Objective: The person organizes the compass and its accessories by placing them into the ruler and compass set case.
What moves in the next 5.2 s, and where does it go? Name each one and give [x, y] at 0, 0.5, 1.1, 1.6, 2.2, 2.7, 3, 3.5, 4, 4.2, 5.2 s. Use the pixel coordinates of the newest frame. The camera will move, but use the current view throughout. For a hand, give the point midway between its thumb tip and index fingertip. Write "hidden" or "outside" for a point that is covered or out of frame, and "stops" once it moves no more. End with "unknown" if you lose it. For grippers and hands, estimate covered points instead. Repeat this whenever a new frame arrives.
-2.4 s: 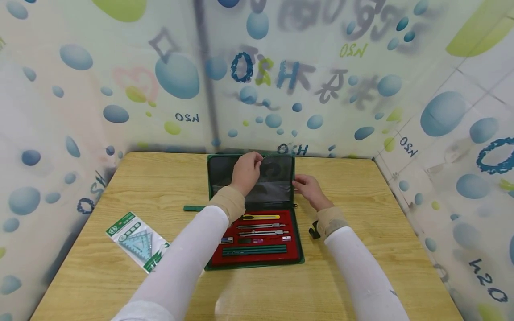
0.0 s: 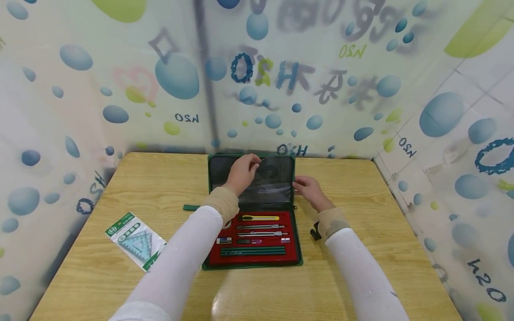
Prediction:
left hand: [255, 164] [256, 164] [257, 164] [258, 161] [251, 168] [235, 176] [224, 179] [225, 178] [224, 185] [230, 185] [257, 177]

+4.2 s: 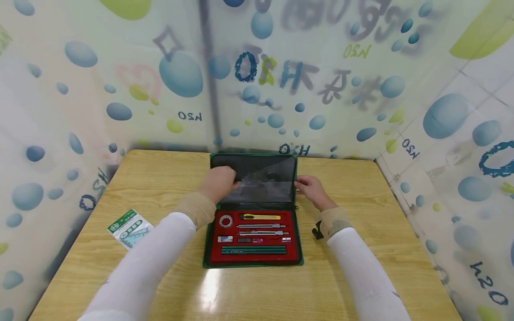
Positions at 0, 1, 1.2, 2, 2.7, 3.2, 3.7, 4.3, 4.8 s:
clear plastic set square: [262, 178] [267, 179] [270, 179] [274, 180] [273, 180] [273, 181] [268, 179] [264, 181] [263, 181]
left hand: [232, 184] [259, 176] [265, 174] [269, 170] [267, 163] [269, 169] [260, 173] [227, 187] [229, 188]

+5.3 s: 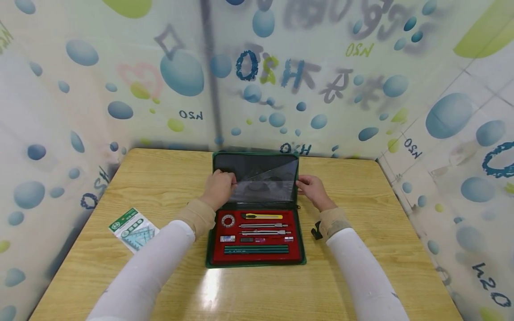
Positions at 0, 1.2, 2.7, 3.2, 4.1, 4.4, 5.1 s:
clear plastic set square: [264, 180] [263, 180] [264, 180] [265, 180] [275, 182] stops
left hand: [231, 186] [230, 189] [234, 183] [235, 181] [274, 170] [272, 163] [270, 174]

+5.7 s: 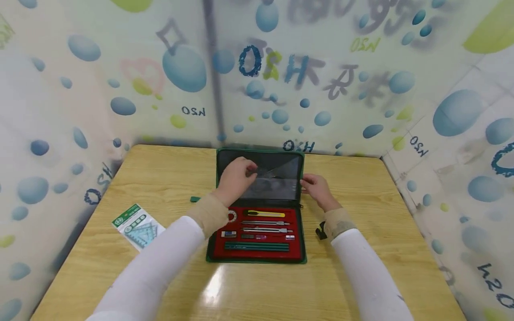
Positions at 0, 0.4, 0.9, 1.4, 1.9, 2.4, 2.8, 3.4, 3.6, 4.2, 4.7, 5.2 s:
ruler set in green and white packet: [139, 227] [139, 227] [144, 237] [140, 237] [142, 235] [155, 227] [157, 220] [195, 182] [224, 169] [266, 167] [271, 174] [264, 177]
left hand: [251, 172] [183, 190] [153, 236] [151, 237] [155, 231] [160, 210] [150, 194] [192, 175] [216, 169] [264, 163] [271, 168] [263, 172]

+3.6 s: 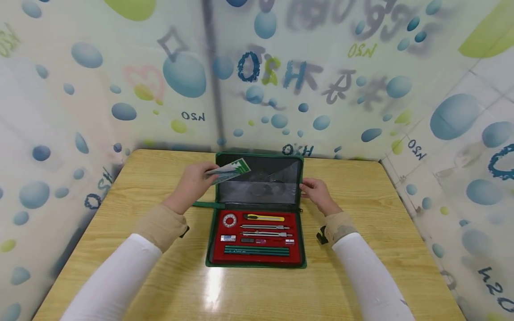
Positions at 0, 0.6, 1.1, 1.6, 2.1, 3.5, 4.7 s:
ruler set in green and white packet: [223, 173] [264, 171] [270, 178] [263, 181] [261, 187] [258, 191] [258, 191]
left hand: [216, 173] [264, 167] [270, 172] [263, 176] [258, 179] [203, 157] [212, 178]

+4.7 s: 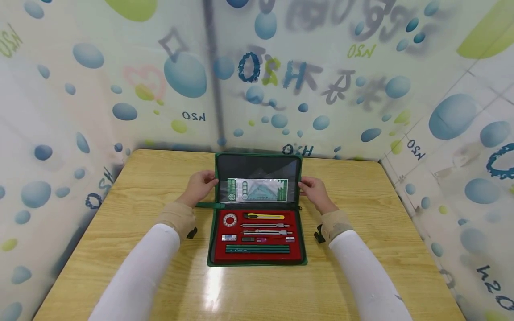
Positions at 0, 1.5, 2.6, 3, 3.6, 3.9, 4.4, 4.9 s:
green zippered compass set case: [258, 208] [258, 232] [259, 205] [259, 205] [259, 205] [257, 204] [269, 213] [270, 207]
left hand: [212, 177] [222, 226] [229, 202] unknown
right hand: [294, 181] [301, 208] [297, 186] [302, 204] [302, 234] [301, 225] [298, 183] [289, 182]

